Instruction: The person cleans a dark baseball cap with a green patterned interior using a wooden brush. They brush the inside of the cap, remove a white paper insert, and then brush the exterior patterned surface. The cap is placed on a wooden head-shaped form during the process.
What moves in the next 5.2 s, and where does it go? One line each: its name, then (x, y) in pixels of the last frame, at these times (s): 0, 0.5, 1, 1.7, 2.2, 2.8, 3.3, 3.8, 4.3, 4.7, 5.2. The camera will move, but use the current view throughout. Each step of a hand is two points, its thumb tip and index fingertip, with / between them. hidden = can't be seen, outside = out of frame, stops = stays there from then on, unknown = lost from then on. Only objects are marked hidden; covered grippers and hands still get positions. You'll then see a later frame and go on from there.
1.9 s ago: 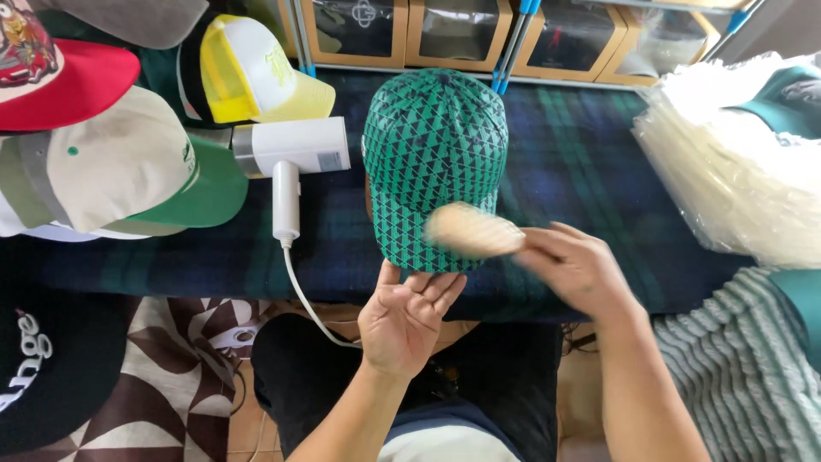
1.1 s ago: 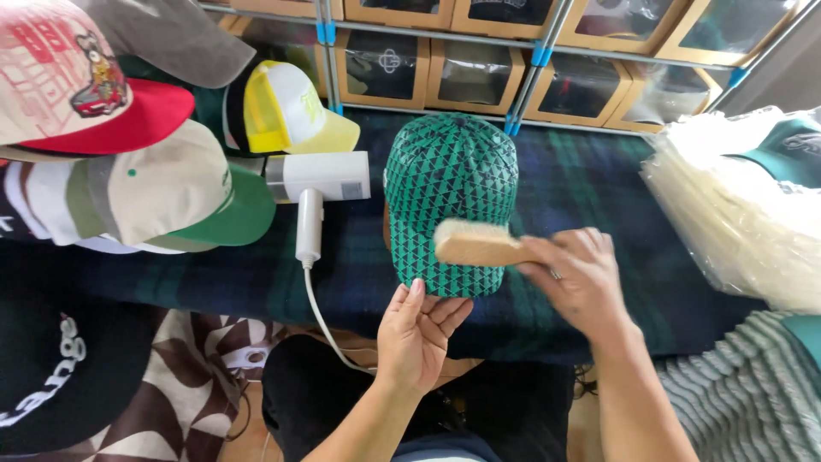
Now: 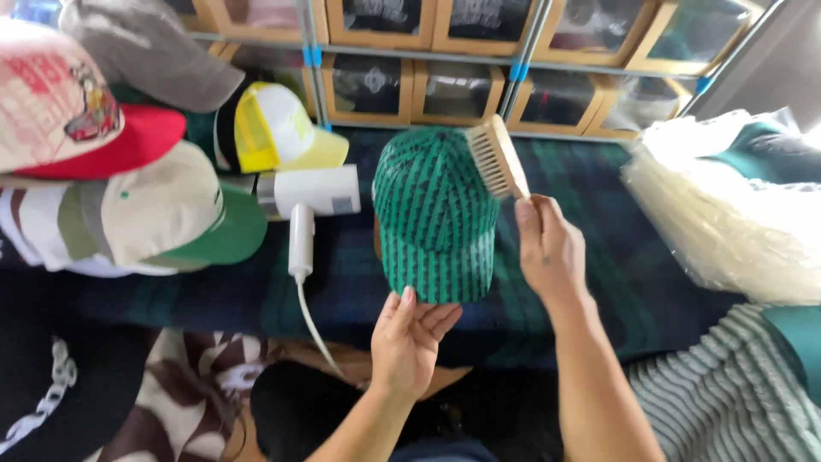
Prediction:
wooden brush: (509, 173) (505, 244) (494, 222) (509, 186) (494, 147) (501, 159) (493, 140) (519, 169) (502, 184) (548, 126) (405, 146)
left hand: (409, 292)/(411, 304) (406, 189)/(405, 200) (427, 127)/(428, 125) (397, 138)/(406, 124) (398, 137)/(403, 123) (397, 141)/(404, 124) (397, 139)/(404, 125) (395, 141)/(400, 126) (396, 140)/(399, 128) (409, 130)/(398, 115) (399, 153)/(392, 140)
right hand: (525, 206)/(525, 210) (513, 268)/(503, 270) (506, 223)/(495, 231) (520, 225)/(516, 205) (512, 170)/(505, 164) (512, 170)/(507, 184) (518, 159)/(509, 156) (531, 202)/(527, 191) (510, 191)/(495, 204) (533, 174)/(548, 162) (440, 202)/(453, 166)

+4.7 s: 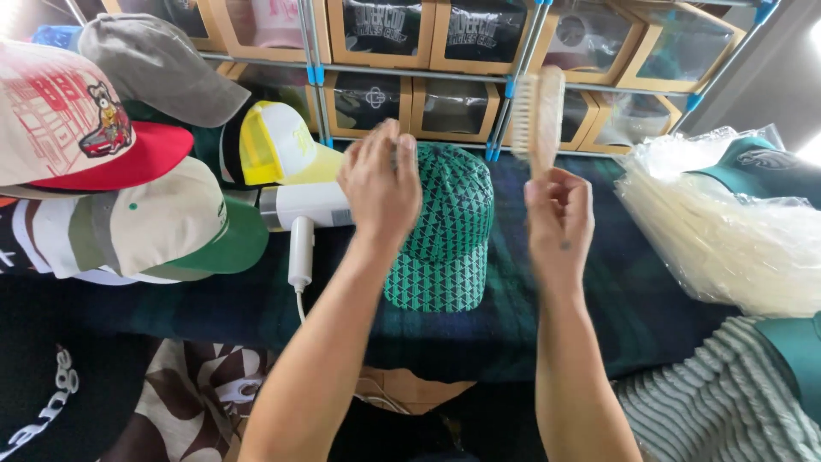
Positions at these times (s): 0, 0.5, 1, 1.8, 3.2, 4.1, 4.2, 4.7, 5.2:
wooden brush: (544, 139) (407, 155) (413, 105) (405, 131) (369, 230) (540, 231) (535, 227) (539, 240) (539, 240)
left hand: (409, 142)/(400, 128) (400, 164)/(393, 152) (410, 110)/(405, 125) (394, 137)/(396, 152) (378, 253)/(355, 239) (376, 225)/(363, 207) (381, 222)/(363, 203) (384, 213)/(372, 203) (385, 215)/(372, 204)
right hand: (530, 184)/(544, 173) (439, 211)/(452, 176) (437, 217)/(451, 185) (457, 158)/(459, 141) (434, 248)/(428, 234) (539, 256)/(533, 235) (522, 245)/(526, 225) (480, 213)/(480, 194) (494, 222)/(494, 204)

